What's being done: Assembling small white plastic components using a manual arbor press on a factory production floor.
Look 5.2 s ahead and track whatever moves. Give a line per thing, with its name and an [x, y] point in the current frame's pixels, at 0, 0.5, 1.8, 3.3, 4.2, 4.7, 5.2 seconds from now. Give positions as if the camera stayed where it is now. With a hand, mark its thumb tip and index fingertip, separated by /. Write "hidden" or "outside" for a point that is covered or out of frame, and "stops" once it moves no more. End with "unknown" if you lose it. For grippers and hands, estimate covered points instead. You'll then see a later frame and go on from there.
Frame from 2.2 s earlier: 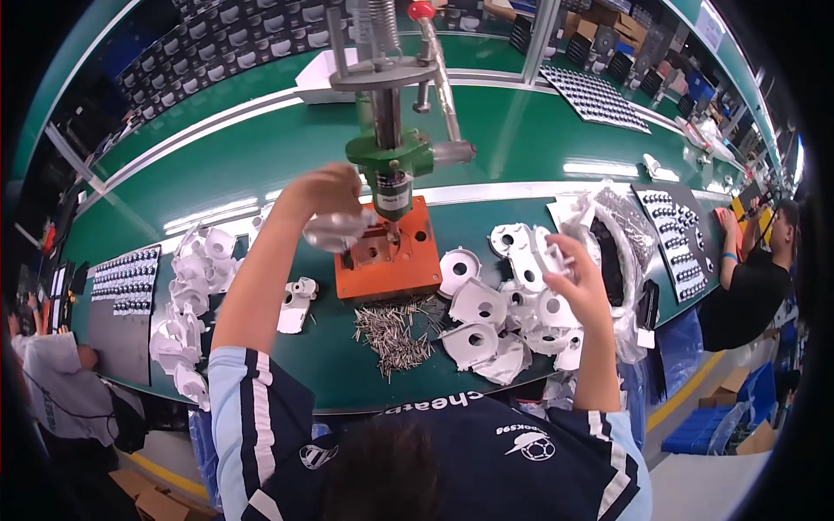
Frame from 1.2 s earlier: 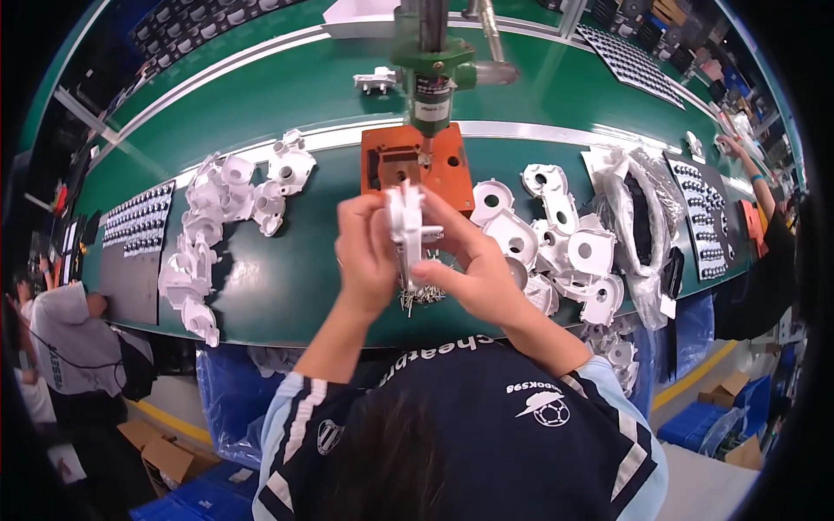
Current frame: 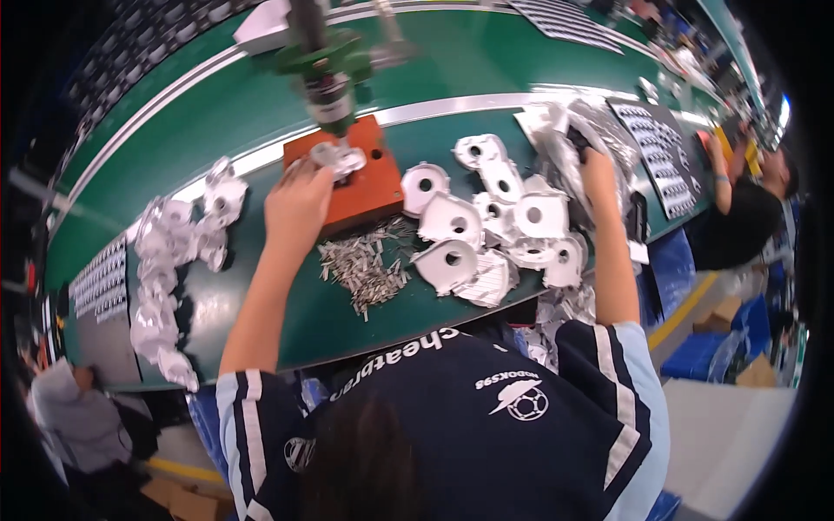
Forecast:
white plastic housing cover: [339, 163] [323, 174] [310, 187] [311, 181] [307, 179] [305, 178] [338, 167]
white plastic housing with socket: [335, 158] [321, 168] [305, 182] [305, 179] [297, 177] [295, 175] [331, 162]
metal arbor press lever: [388, 23] [388, 23] [388, 23] [388, 23] [388, 23] outside [392, 8]
left hand: [322, 187]/[320, 179] [330, 188]/[322, 182] [343, 195]/[331, 179] [345, 197]/[329, 176] [345, 199]/[330, 179] [342, 201]/[326, 186] [344, 168]/[327, 138]
right hand: [582, 157]/[582, 157] [577, 141]/[579, 144] [377, 257]/[368, 248] [363, 150]/[364, 144] [411, 59]/[403, 59] outside outside

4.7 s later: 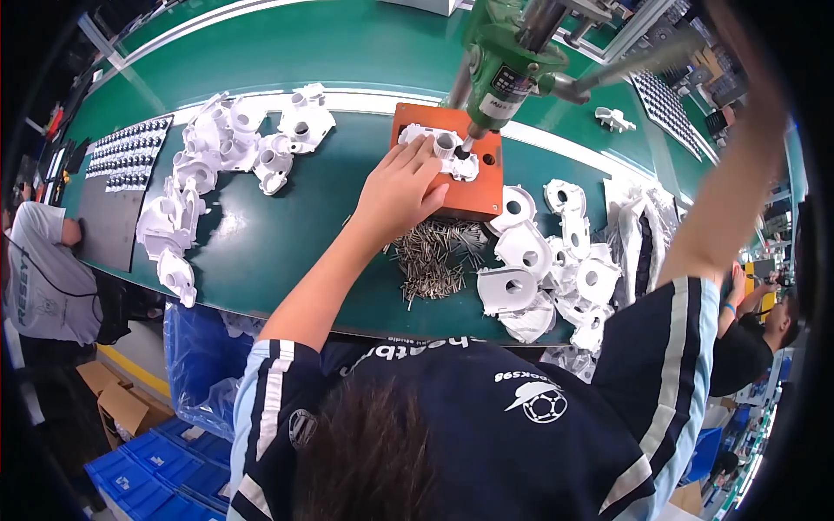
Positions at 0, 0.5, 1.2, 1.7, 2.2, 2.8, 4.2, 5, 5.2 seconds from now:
white plastic housing cover: [446, 154] [494, 167] [568, 129] stops
white plastic housing with socket: [444, 147] [492, 160] [568, 130] stops
white plastic housing cover: [568, 208] [568, 208] [565, 204] [564, 187] [472, 233] [522, 213] [451, 157] stops
white plastic housing with socket: [272, 163] [272, 163] [277, 167] [281, 171] [447, 221] [487, 187] [448, 149] stops
metal arbor press lever: [645, 60] [626, 75] [582, 66] stops
left hand: [440, 186]/[433, 164] [454, 156]/[450, 119] [368, 76]/[353, 62] [277, 162]/[273, 147] [446, 207]/[448, 200] [482, 239]/[469, 192] [445, 206]/[442, 162] stops
right hand: [590, 9]/[588, 24] [709, 8]/outside [559, 220]/[562, 173] [556, 194]/[565, 158] [445, 270]/[490, 190] [563, 248]/[539, 219] [475, 162]/[476, 154] [439, 259]/[438, 253] [439, 260]/[437, 255]

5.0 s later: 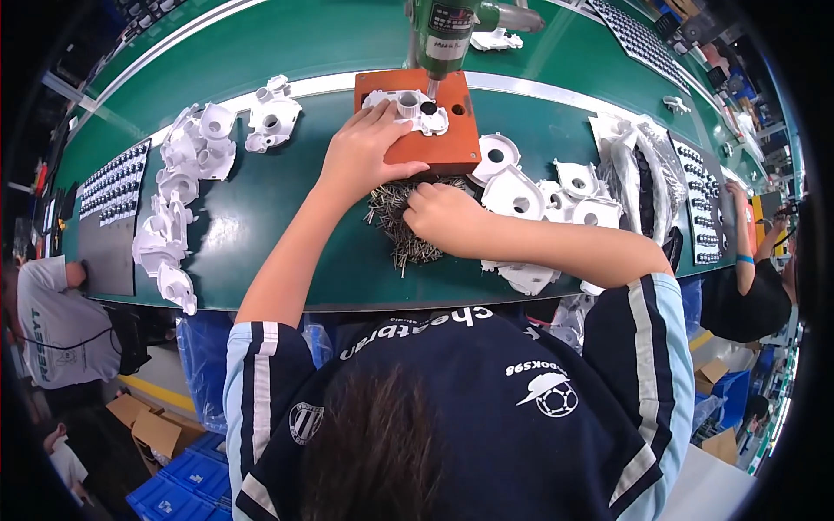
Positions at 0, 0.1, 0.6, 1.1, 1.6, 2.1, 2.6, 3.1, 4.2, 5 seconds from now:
small metal pin: hidden hidden hidden hidden hidden hidden hidden [451, 127] [437, 99] [440, 100]
right hand: [425, 222]/[423, 217] [426, 224]/[424, 219] [433, 222]/[429, 216] [431, 214]/[424, 206] [457, 197]/[443, 199] [427, 228]/[423, 218] [422, 227]/[419, 219] [459, 129]/[463, 133] [440, 95]/[440, 95] [495, 34]/[501, 43]

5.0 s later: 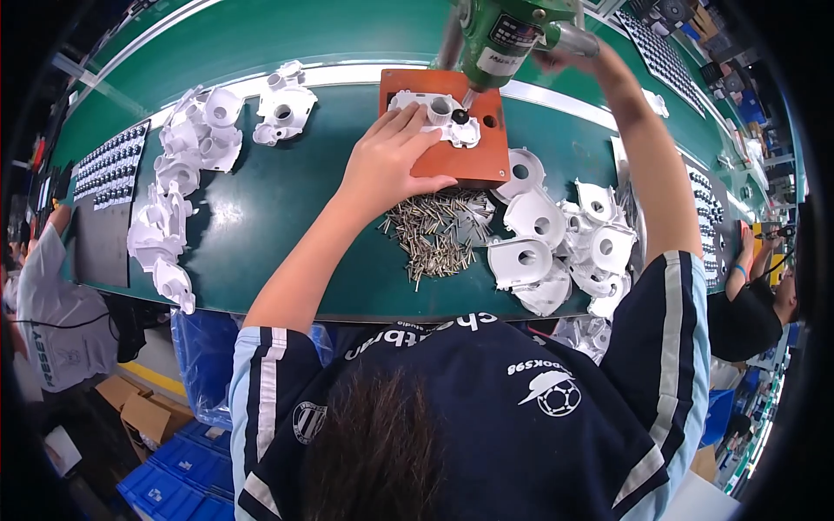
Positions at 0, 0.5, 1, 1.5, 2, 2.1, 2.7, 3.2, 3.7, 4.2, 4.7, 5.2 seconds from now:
white plastic housing cover: [443, 121] [421, 125] [453, 127] [388, 44] [548, 69] stops
white plastic housing with socket: [440, 113] [417, 117] [448, 118] [388, 39] [548, 71] stops
white plastic housing cover: [596, 203] [596, 203] [596, 203] [585, 189] [581, 156] [583, 158] [458, 248] [527, 233] [494, 174] [455, 119] [444, 123] [442, 123]
white plastic housing with socket: [285, 107] [285, 107] [285, 107] [285, 107] [281, 115] [279, 123] [438, 267] [532, 237] [507, 177] [471, 118] [450, 118] [444, 118]
metal arbor press lever: [579, 14] outside [646, 31] [574, 9] stops
left hand: [442, 177]/[430, 133] [446, 177]/[438, 132] [433, 129]/[418, 88] [376, 37]/[356, 14] [296, 126]/[277, 119] [291, 123]/[271, 124] [438, 197]/[450, 204] [470, 229]/[466, 199] [445, 194]/[443, 168] [424, 129]/[421, 121] [440, 161]/[422, 133] [443, 181]/[425, 134]

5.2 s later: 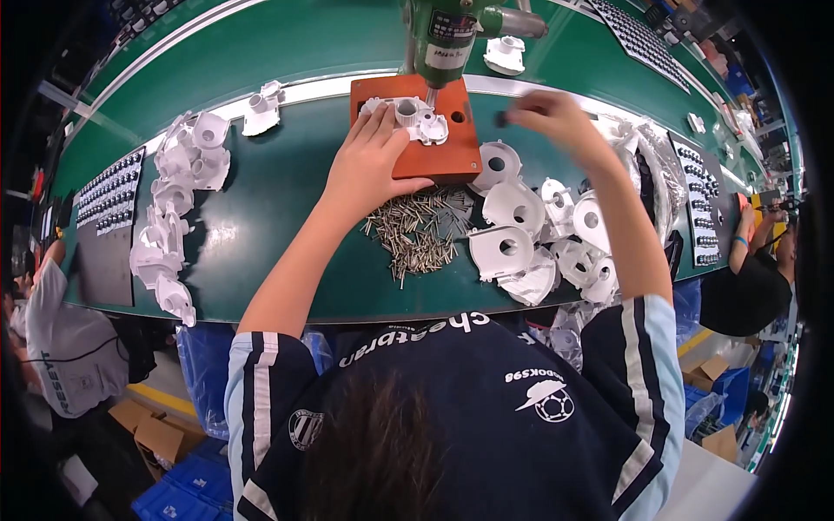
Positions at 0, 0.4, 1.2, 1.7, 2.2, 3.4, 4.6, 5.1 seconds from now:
small black gear: [502, 119] [430, 114] stops
metal arbor press lever: [524, 7] [524, 7] [524, 7] [524, 7] [524, 7] [524, 7] outside [569, 116]
right hand: [516, 113]/[519, 113] [437, 106]/[437, 110] [431, 113]/[446, 114] [441, 225]/[436, 218] [439, 214]/[432, 204] [437, 109]/[438, 92] outside [550, 305]/[584, 276]

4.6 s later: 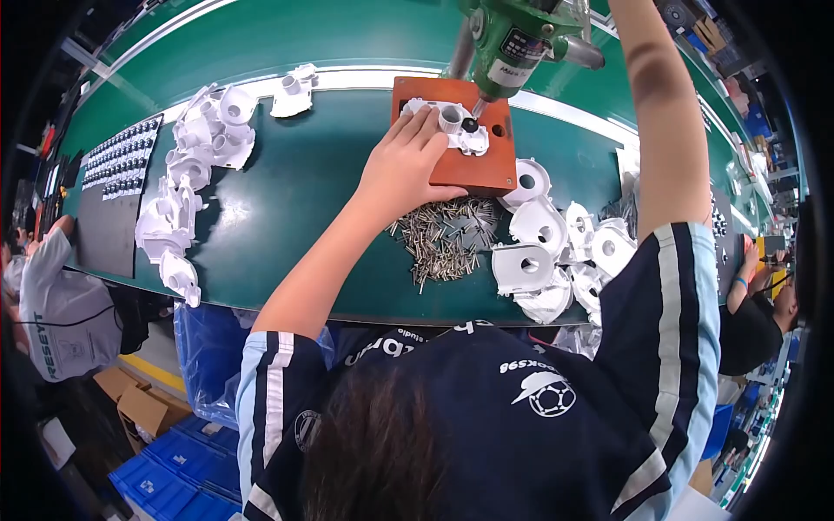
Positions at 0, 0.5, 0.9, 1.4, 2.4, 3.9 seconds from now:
white plastic housing cover: [453, 129] [456, 128] [459, 128] [391, 35] [374, 35] [374, 35]
white plastic housing with socket: [451, 121] [453, 120] [454, 120] [392, 31] [372, 32] [372, 32]
white plastic housing cover: [612, 246] [612, 246] [612, 246] [612, 245] [533, 192] [557, 226]
white plastic housing with socket: [293, 91] [293, 91] [293, 91] [293, 91] [386, 157] [527, 217]
metal arbor press lever: [585, 20] [606, 147] [626, 55] [600, 6] stops
left hand: [457, 188]/[438, 139] [454, 187]/[436, 135] [444, 132]/[435, 90] [388, 46]/[374, 25] [364, 139]/[383, 133] [517, 248]/[502, 241]
right hand: outside [569, 328]/[603, 304] unknown

